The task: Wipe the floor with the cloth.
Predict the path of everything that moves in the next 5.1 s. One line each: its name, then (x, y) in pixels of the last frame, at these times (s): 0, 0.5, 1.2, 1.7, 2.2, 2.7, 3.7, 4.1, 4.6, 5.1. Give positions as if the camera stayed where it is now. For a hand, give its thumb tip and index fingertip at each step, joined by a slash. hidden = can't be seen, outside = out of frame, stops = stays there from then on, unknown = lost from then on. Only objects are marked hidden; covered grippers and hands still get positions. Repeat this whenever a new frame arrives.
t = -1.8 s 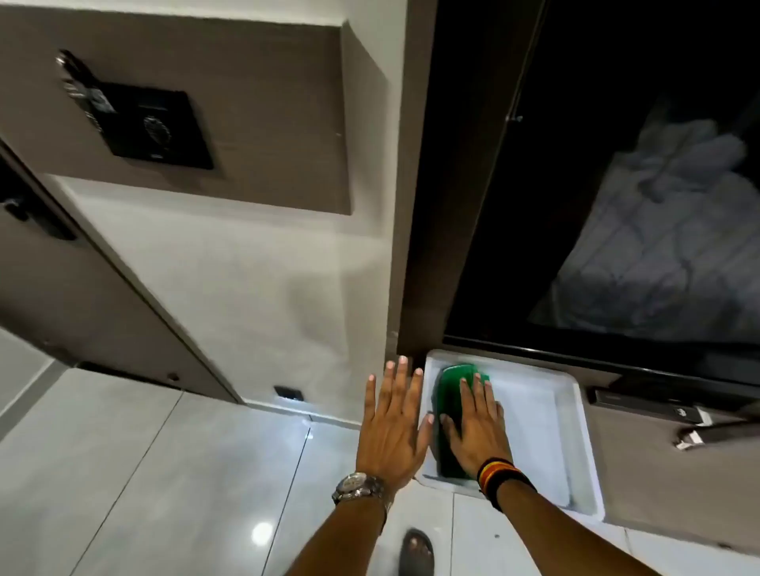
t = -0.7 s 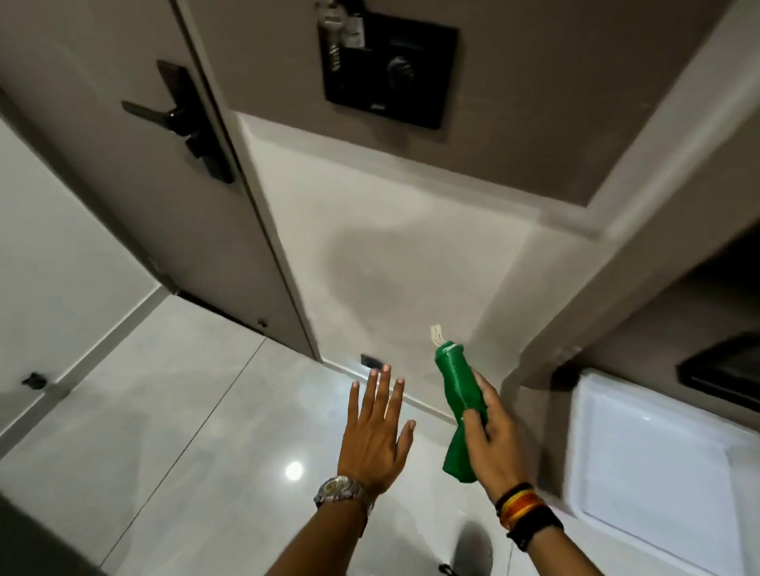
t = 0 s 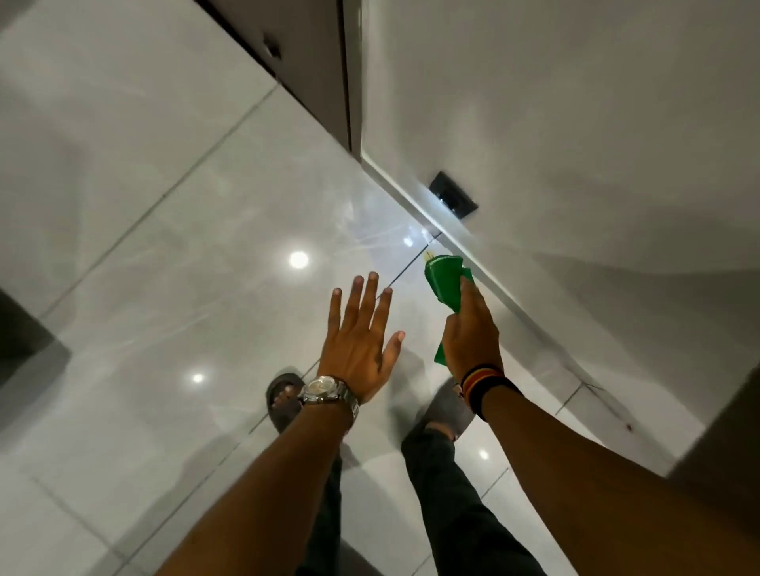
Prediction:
green cloth: (449, 295) (407, 273) (443, 300) (421, 244) (381, 256) (439, 264) (394, 226) (337, 198) (314, 177) (364, 236)
left hand: (401, 332)/(387, 286) (358, 291)/(350, 263) (343, 267)/(328, 241) stops
right hand: (458, 315)/(465, 279) (419, 293)/(420, 262) (438, 319)/(442, 292) (419, 255)/(417, 234) (377, 270)/(375, 245) (435, 274)/(438, 252) (392, 236)/(387, 216) (339, 205)/(326, 185) (315, 184)/(300, 164) (373, 216)/(372, 198)

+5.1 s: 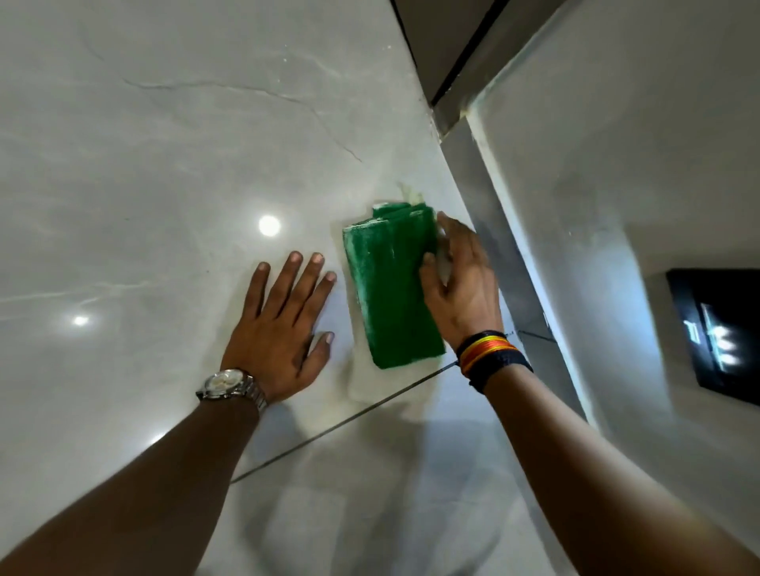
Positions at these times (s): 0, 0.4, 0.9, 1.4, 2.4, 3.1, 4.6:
green cloth: (395, 285) (406, 215) (500, 389) (510, 431) (523, 455) (481, 385) (431, 246)
right hand: (432, 254)/(442, 216) (382, 218)/(394, 167) (473, 387)/(494, 352) (488, 441)/(505, 396) (510, 468)/(530, 423) (474, 404)/(469, 353) (411, 246)/(415, 201)

